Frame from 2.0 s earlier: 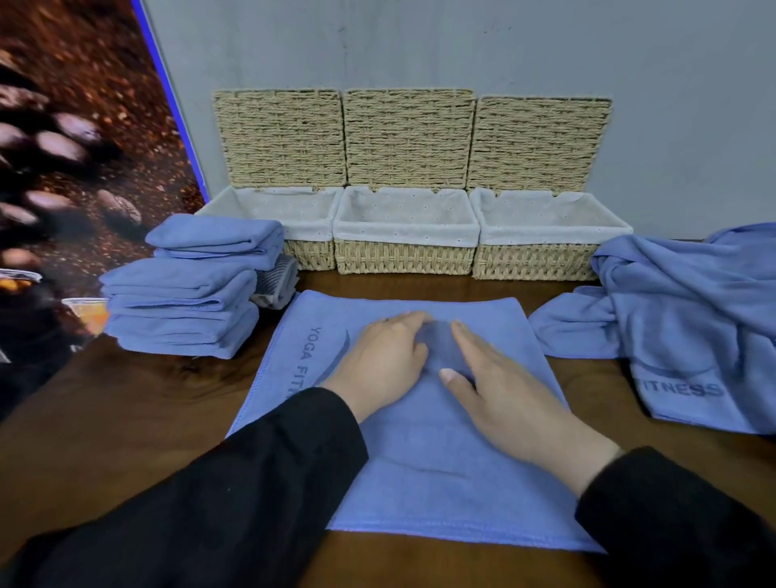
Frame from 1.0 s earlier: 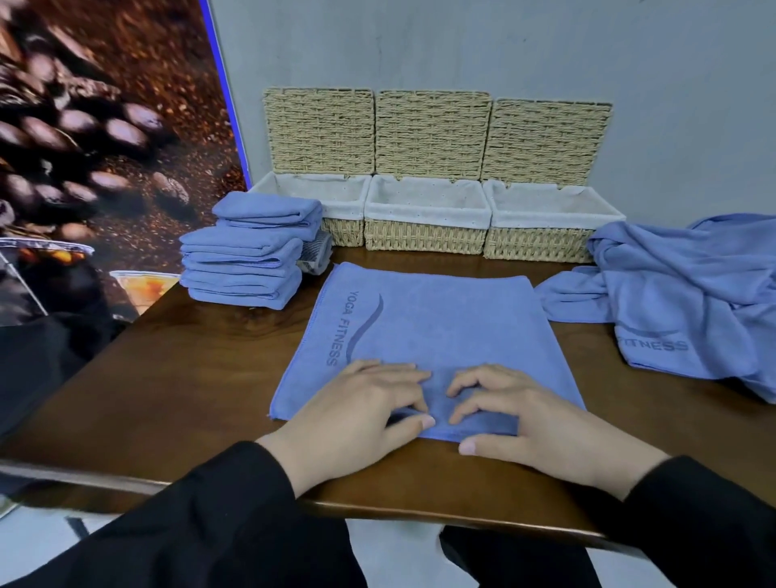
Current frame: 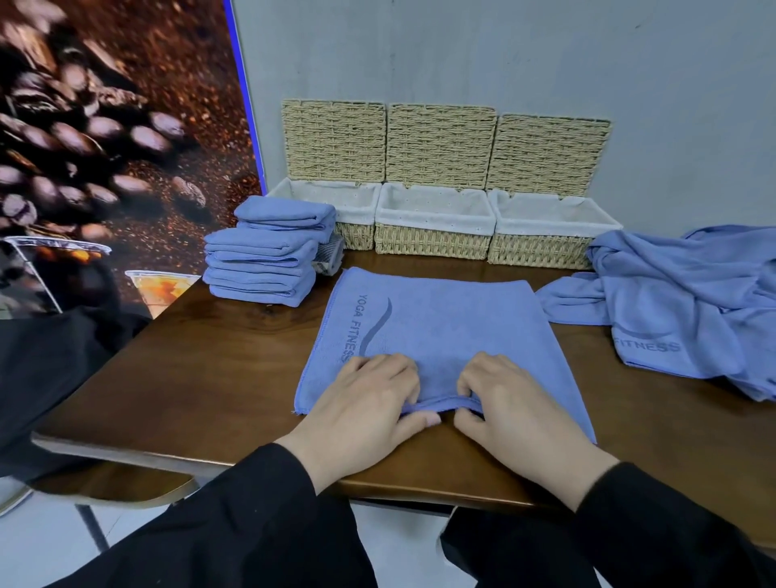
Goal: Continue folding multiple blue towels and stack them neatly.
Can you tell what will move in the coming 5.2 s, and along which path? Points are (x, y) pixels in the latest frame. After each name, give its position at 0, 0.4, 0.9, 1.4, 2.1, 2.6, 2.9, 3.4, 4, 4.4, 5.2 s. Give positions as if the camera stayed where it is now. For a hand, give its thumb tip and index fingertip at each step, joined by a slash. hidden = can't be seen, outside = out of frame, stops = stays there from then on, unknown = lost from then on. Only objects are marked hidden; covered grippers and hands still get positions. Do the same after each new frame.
blue towel: (439, 343) (441, 340) (434, 377) (432, 359) (424, 352) (436, 339) (435, 336) (435, 339) (429, 315) (435, 322) (433, 322)
left hand: (432, 408)/(407, 405) (338, 368)/(349, 365) (307, 326)/(318, 346) (338, 284)/(332, 258) (409, 335)/(390, 344) (402, 342)/(409, 329) (400, 350)/(409, 335) (401, 374)/(407, 358) (403, 350)/(394, 359) (399, 297)/(411, 294) (418, 318)/(426, 290)
right hand: (460, 407)/(470, 407) (537, 394)/(539, 397) (556, 346)/(550, 348) (521, 307)/(528, 289) (448, 331)/(453, 347) (460, 321)/(453, 315) (470, 366)/(455, 348) (491, 410)/(466, 382) (472, 327)/(487, 355) (471, 291)/(463, 301) (453, 312)/(439, 290)

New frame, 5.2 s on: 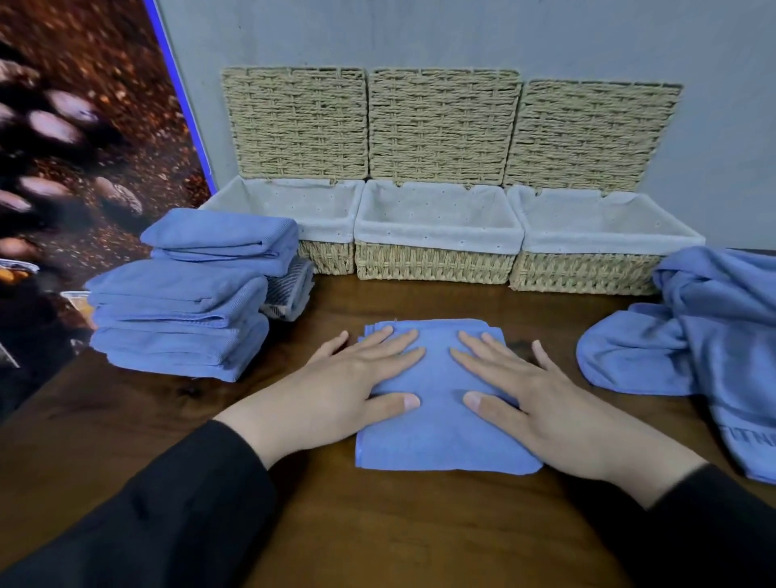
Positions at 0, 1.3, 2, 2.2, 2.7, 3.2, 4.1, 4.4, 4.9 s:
blue towel: (439, 398) (438, 378) (441, 371) (441, 355) (418, 362) (413, 362) (309, 211) (257, 206) (266, 230)
left hand: (416, 399)/(427, 344) (401, 349)/(387, 331) (412, 410)/(421, 346) (409, 372)/(401, 343) (393, 338)/(389, 317) (378, 327)/(384, 314) (210, 152)/(188, 127) (189, 172)/(180, 182) (221, 218)/(239, 205)
right hand: (471, 398)/(447, 348) (485, 362)/(490, 333) (472, 411)/(469, 346) (481, 382)/(485, 352) (501, 330)/(492, 342) (509, 311)/(495, 310) (320, 187)/(336, 171) (260, 181)/(267, 173) (234, 230)/(243, 218)

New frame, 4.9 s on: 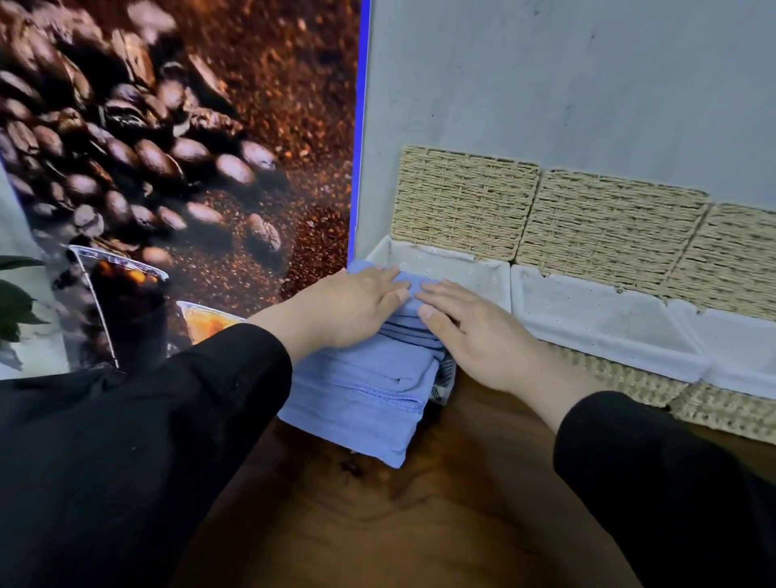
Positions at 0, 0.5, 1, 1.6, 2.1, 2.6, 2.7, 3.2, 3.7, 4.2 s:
blue towel: (406, 295) (397, 274) stops
blue towel: outside outside outside outside outside (719, 552) (712, 556) (707, 528) (734, 511) (726, 530)
left hand: (402, 291)/(409, 276) (525, 255)/(518, 278) outside outside outside (678, 501)/(667, 468) outside/(692, 514) (616, 440)/(627, 455) (627, 489)/(661, 434) (691, 480)/(695, 442)
right hand: (424, 310)/(415, 292) (568, 349)/(534, 327) outside outside outside (698, 549)/(680, 517) (709, 520)/(712, 526) (743, 489)/(738, 496) (774, 482)/outside (661, 534)/(668, 462)

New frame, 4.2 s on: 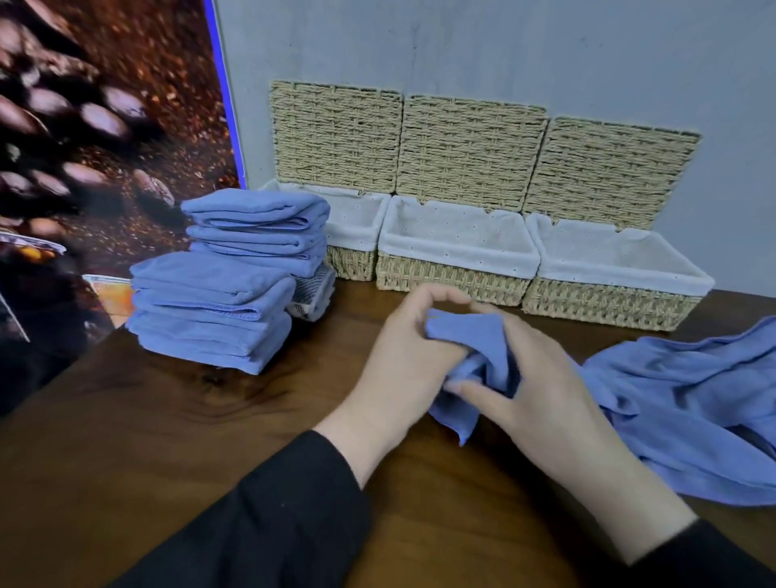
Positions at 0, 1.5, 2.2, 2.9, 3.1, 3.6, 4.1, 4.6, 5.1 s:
blue towel: (479, 364) outside (537, 342) (536, 389) (551, 392) (506, 319) (495, 339) (505, 328) (510, 327)
left hand: (471, 336)/(469, 305) outside (423, 107)/(420, 129) (431, 377)/(422, 373) (432, 346)/(430, 366) (419, 170)/(415, 167) (402, 369)/(410, 367) (456, 372)/(448, 383) (425, 319)/(418, 316)

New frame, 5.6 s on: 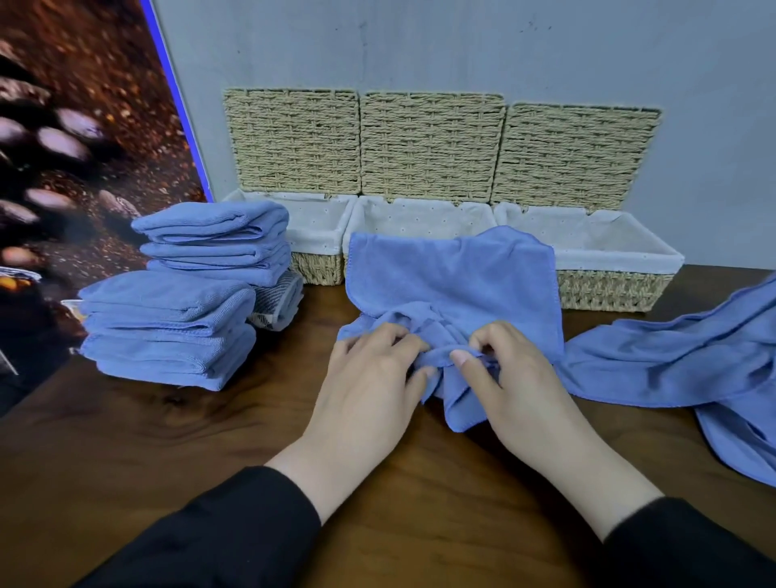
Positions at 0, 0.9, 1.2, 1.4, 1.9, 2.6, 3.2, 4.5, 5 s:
blue towel: (455, 318) (454, 325) (452, 328) (457, 335) (512, 242) (516, 260) (465, 419) (454, 368) (447, 412)
left hand: (433, 365)/(431, 351) (355, 317)/(374, 310) (312, 318)/(327, 314) (296, 328)/(316, 334) (243, 73)/(269, 119) (252, 68)/(280, 123) (329, 433)/(335, 436) (385, 312)/(387, 292) (434, 372)/(446, 373)
right hand: (456, 354)/(478, 369) (490, 369)/(482, 358) (561, 338)/(541, 341) (576, 353)/(554, 343) outside outside (586, 496)/(575, 501) (508, 224)/(513, 223) (481, 395)/(461, 387)

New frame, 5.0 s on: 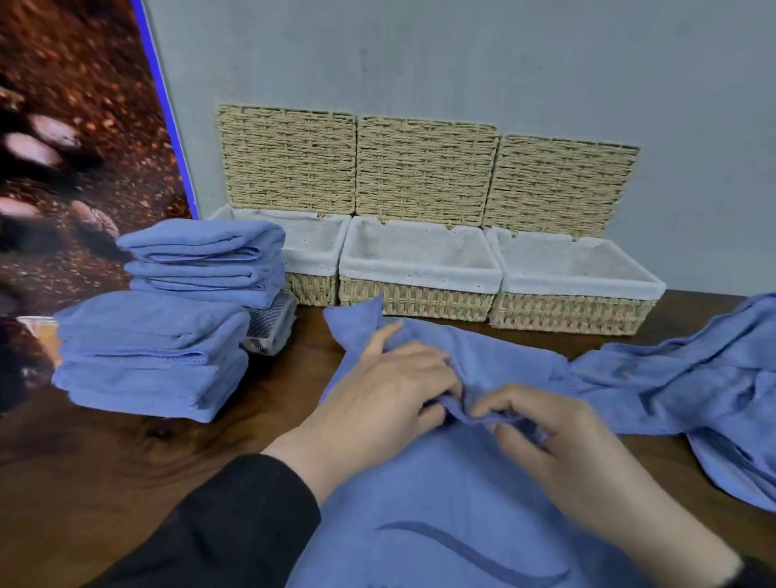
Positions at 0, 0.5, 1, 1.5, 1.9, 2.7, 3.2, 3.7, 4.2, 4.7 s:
blue towel: (455, 443) (461, 424) (496, 438) (469, 502) (483, 537) (461, 568) (422, 529) (409, 528) (443, 553) (412, 550)
left hand: (439, 401)/(451, 401) (354, 332)/(356, 334) (354, 271)/(341, 278) (297, 551)/(320, 557) outside outside (334, 541)/outside (282, 526)/outside (173, 484)/(244, 483) (109, 400)/(182, 429)
right hand: (489, 424)/(471, 417) (578, 347)/(570, 342) (676, 316)/(674, 309) outside outside outside outside outside (691, 522)/(708, 534) (704, 574)/outside

